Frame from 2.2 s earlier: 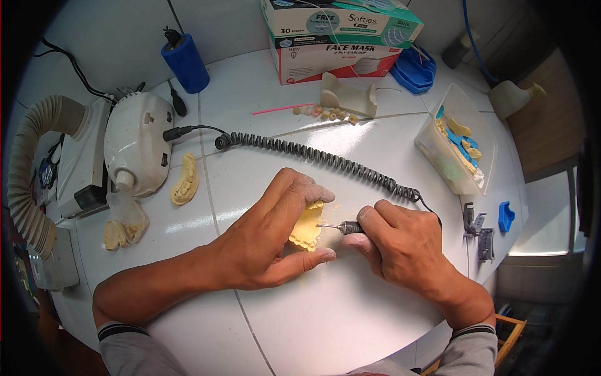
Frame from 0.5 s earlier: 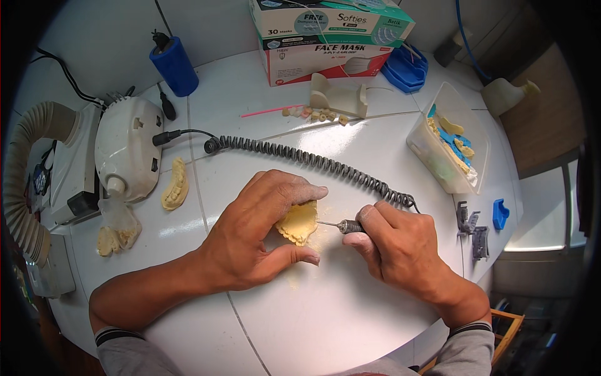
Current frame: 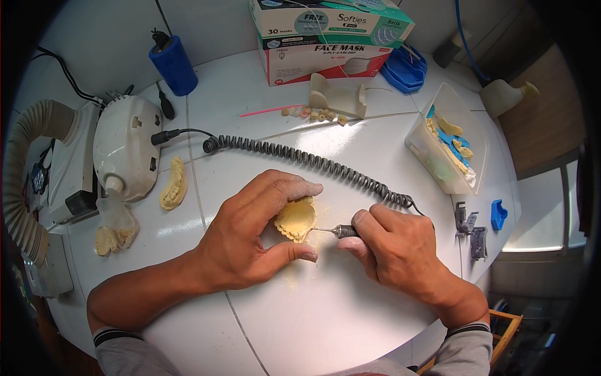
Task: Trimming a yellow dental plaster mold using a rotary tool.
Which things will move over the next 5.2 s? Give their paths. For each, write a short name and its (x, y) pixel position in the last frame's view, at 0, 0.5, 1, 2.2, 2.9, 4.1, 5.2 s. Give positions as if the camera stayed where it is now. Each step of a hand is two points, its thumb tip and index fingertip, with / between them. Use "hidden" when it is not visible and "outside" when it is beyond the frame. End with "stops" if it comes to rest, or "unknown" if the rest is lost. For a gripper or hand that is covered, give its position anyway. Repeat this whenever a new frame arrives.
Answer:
left hand: (311, 260)/(315, 192) (313, 261)/(313, 192) (313, 260)/(311, 192) (308, 258)/(322, 194) (305, 261)/(324, 197) (307, 264)/(324, 201) (309, 266)/(322, 204)

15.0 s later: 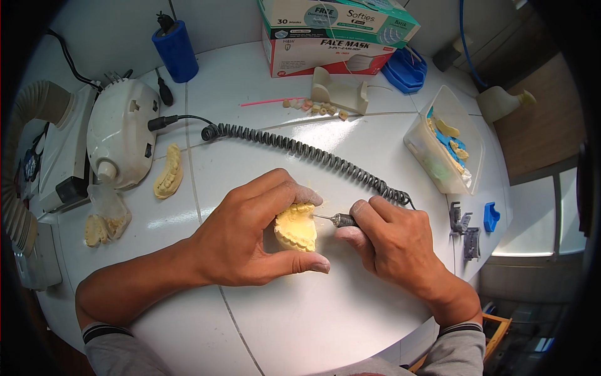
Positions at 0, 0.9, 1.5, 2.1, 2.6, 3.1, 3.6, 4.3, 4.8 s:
yellow dental plaster mold: (296, 226) (303, 213) stops

